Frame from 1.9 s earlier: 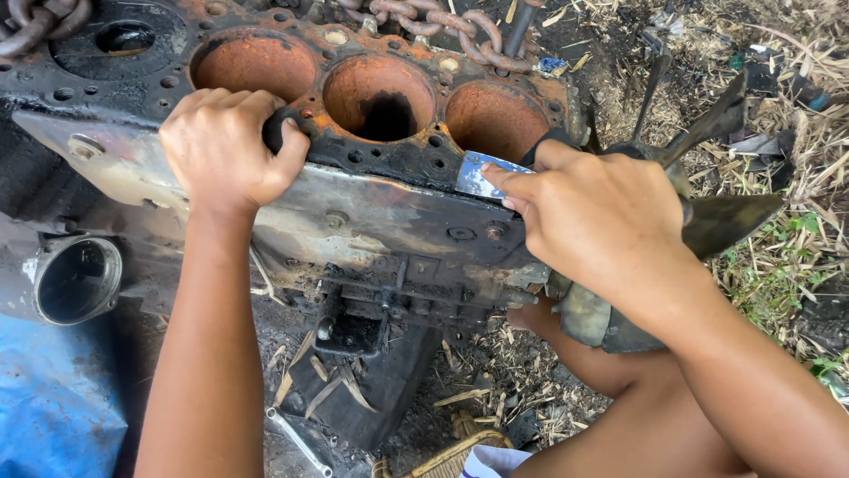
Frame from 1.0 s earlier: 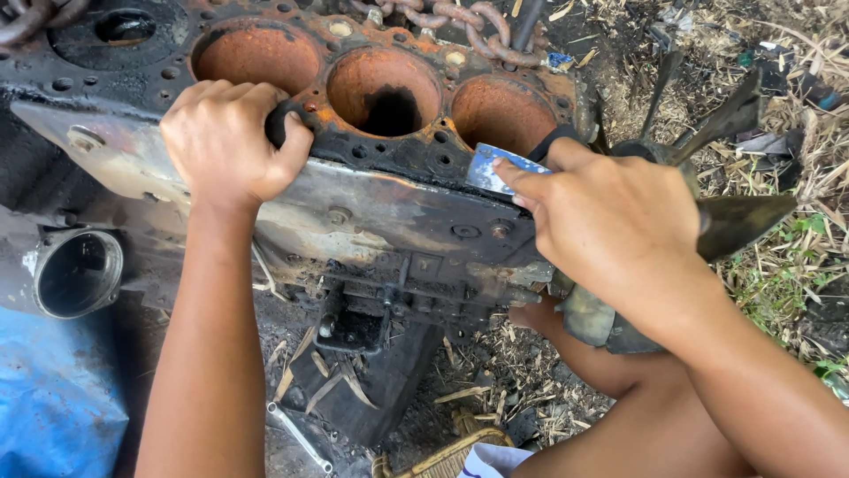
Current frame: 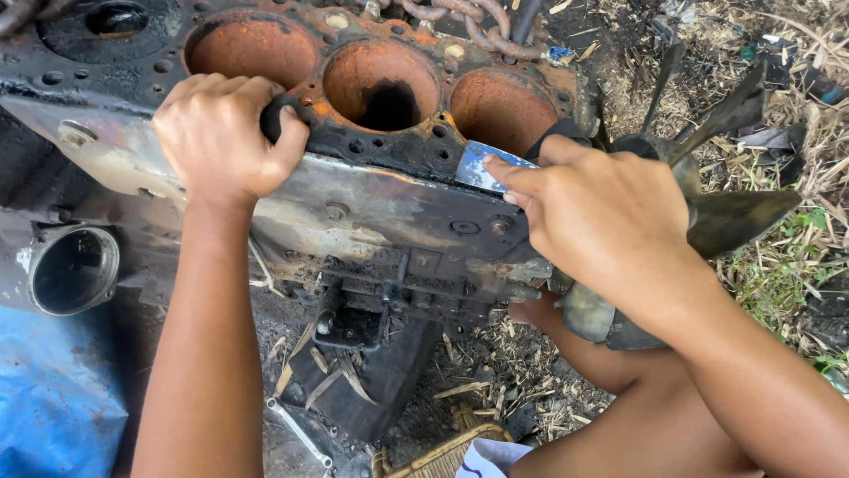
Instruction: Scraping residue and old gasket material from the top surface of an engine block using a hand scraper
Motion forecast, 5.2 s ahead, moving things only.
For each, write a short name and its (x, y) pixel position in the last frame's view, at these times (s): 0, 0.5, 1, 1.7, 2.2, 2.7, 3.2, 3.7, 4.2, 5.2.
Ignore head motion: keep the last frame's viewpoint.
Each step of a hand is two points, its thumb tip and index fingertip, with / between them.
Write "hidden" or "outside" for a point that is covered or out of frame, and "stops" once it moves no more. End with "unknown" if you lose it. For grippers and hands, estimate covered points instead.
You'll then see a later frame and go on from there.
blue-bladed hand scraper with worn yellow handle: (483, 167) (483, 168) (475, 168) (453, 164) (439, 161) (439, 163) (437, 156) (438, 159) (465, 169) (481, 177)
left hand: (288, 106)/(273, 98) (287, 107)/(273, 97) (284, 108)/(270, 97) (285, 107)/(273, 98) (283, 106)/(270, 97) (282, 106)/(267, 97) (397, 180)/(368, 114) (382, 181)/(373, 165) (312, 85)/(270, 44) (311, 93)/(273, 102)
right hand: (540, 191)/(502, 164) (533, 180)/(499, 165) (539, 198)/(490, 166) (514, 199)/(468, 162) (490, 189)/(453, 167) (478, 186)/(454, 164) (477, 181)/(455, 153) (475, 185)/(451, 151) (509, 194)/(484, 167) (518, 198)/(498, 162)

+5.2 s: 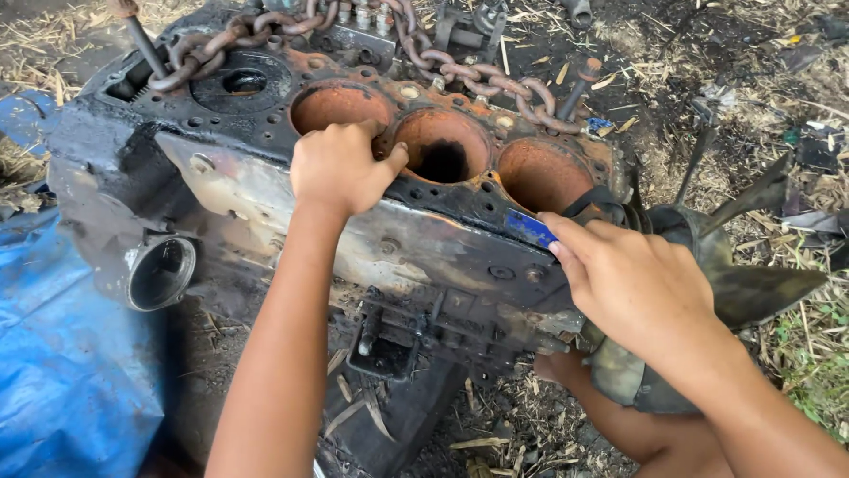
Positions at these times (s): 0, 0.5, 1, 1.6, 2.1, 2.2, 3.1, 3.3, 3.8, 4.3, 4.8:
blue-bladed hand scraper with worn yellow handle: (533, 230) (548, 230) (540, 232) (529, 230) (526, 231) (526, 230) (572, 226) (586, 245) (546, 257) (510, 282) (505, 246)
left hand: (396, 151)/(364, 155) (396, 150)/(364, 155) (396, 148)/(364, 157) (394, 148)/(363, 157) (393, 148)/(362, 158) (392, 149)/(360, 159) (394, 152)/(362, 162) (392, 152)/(360, 163) (451, 182)/(461, 174) (480, 288)/(488, 270) (459, 242)/(461, 229)
right hand: (566, 251)/(549, 219) (579, 252)/(563, 217) (580, 257)/(561, 221) (570, 247)/(544, 210) (562, 243)/(535, 215) (560, 240)/(533, 214) (611, 245)/(572, 205) (629, 260)/(591, 230) (570, 282)/(545, 261) (515, 300)/(516, 266) (545, 290)/(540, 223)

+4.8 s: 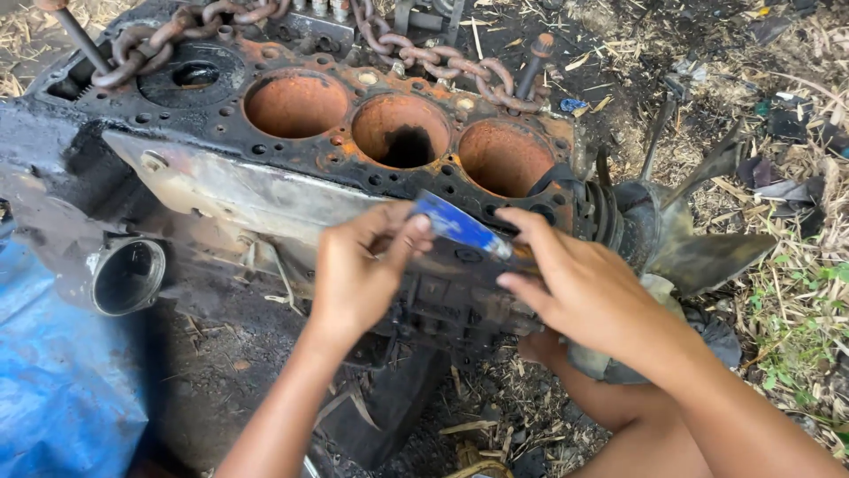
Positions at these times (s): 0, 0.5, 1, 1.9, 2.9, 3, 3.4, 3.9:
blue-bladed hand scraper with worn yellow handle: (471, 231) (518, 208) (523, 214) (541, 186) (531, 213) (531, 210) (517, 209) (498, 196)
left hand: (423, 228)/(426, 215) (318, 135)/(322, 115) (319, 127)/(309, 137) (311, 129)/(304, 142) (313, 130)/(305, 141) stops
right hand: (514, 273)/(506, 206) (557, 247)/(550, 206) (564, 254)/(557, 218) (597, 216)/(578, 181) (590, 242)/(556, 223) (599, 237)/(561, 220) (549, 226)/(539, 208) (531, 210)/(515, 201)

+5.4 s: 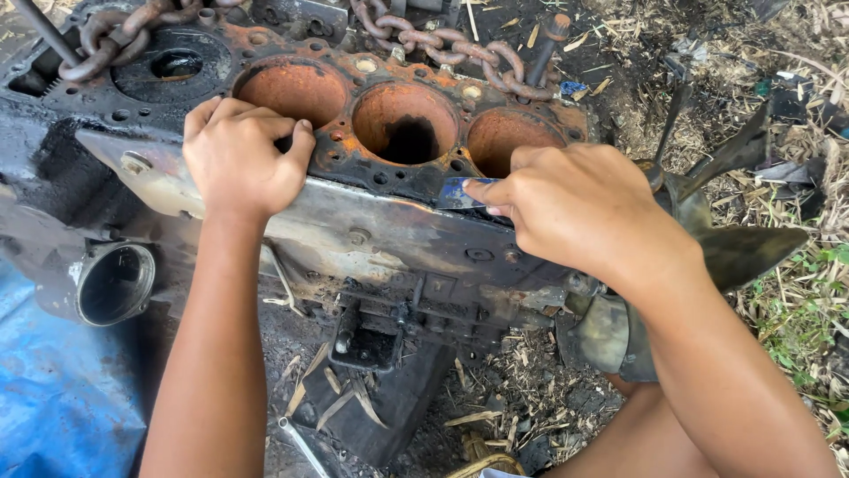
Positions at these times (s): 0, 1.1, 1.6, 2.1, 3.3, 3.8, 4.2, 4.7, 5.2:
blue-bladed hand scraper with worn yellow handle: (463, 194) (411, 172) (457, 189) (433, 178) (438, 179) (397, 168) (500, 171) (496, 191) (495, 161)
left hand: (302, 123)/(295, 130) (304, 116)/(295, 124) (302, 115)/(289, 121) (299, 117)/(291, 126) (294, 112)/(281, 117) (297, 117)/(290, 121) stops
right hand: (511, 203)/(483, 194) (474, 191)/(424, 159) (512, 201)/(482, 187) (484, 190)/(457, 176) (491, 186)/(458, 175) (434, 193)/(436, 197) (529, 189)/(510, 156) (518, 211)/(502, 196) (515, 185)/(508, 168)

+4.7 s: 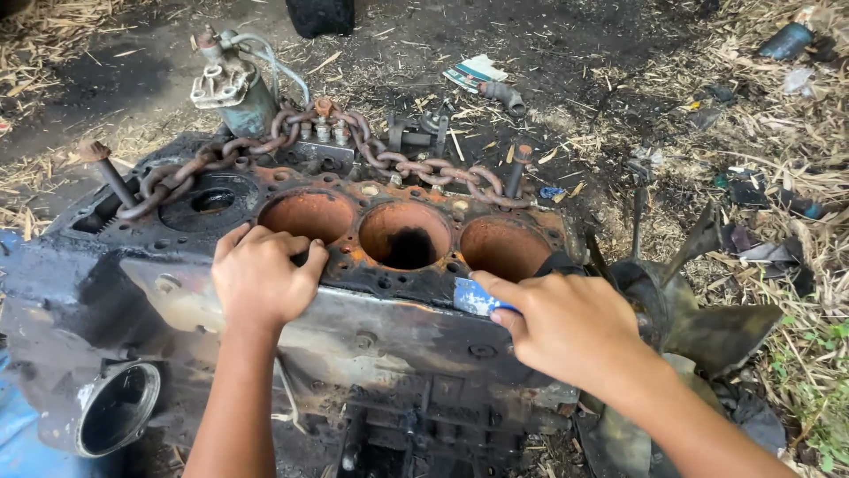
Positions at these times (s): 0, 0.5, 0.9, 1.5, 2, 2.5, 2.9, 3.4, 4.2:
blue-bladed hand scraper with worn yellow handle: (482, 300) (479, 274) (469, 274) (470, 270) (458, 267) (470, 255) (459, 266) (471, 275) (476, 282)
right hand: (501, 317)/(489, 303) (497, 294)/(491, 279) (500, 292)/(492, 278) (489, 278)/(466, 256) (477, 267)/(451, 256) (489, 259)/(464, 238) (477, 269)/(455, 248) (491, 283)/(485, 263) (485, 295)/(482, 280)

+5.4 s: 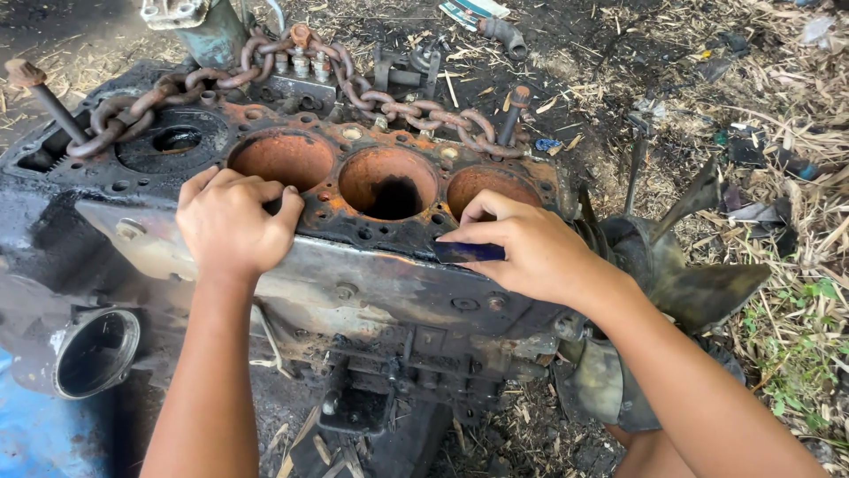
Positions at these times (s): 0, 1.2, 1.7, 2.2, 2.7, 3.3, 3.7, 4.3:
blue-bladed hand scraper with worn yellow handle: (475, 252) (484, 242) (478, 245) (463, 232) (459, 225) (446, 216) (445, 221) (533, 159)
right hand: (474, 268)/(446, 246) (494, 260)/(494, 266) (477, 250)/(469, 246) (471, 248)/(458, 250) (474, 242)/(464, 228) (465, 217)/(452, 205) (459, 215)/(441, 211) (434, 221)/(439, 226)

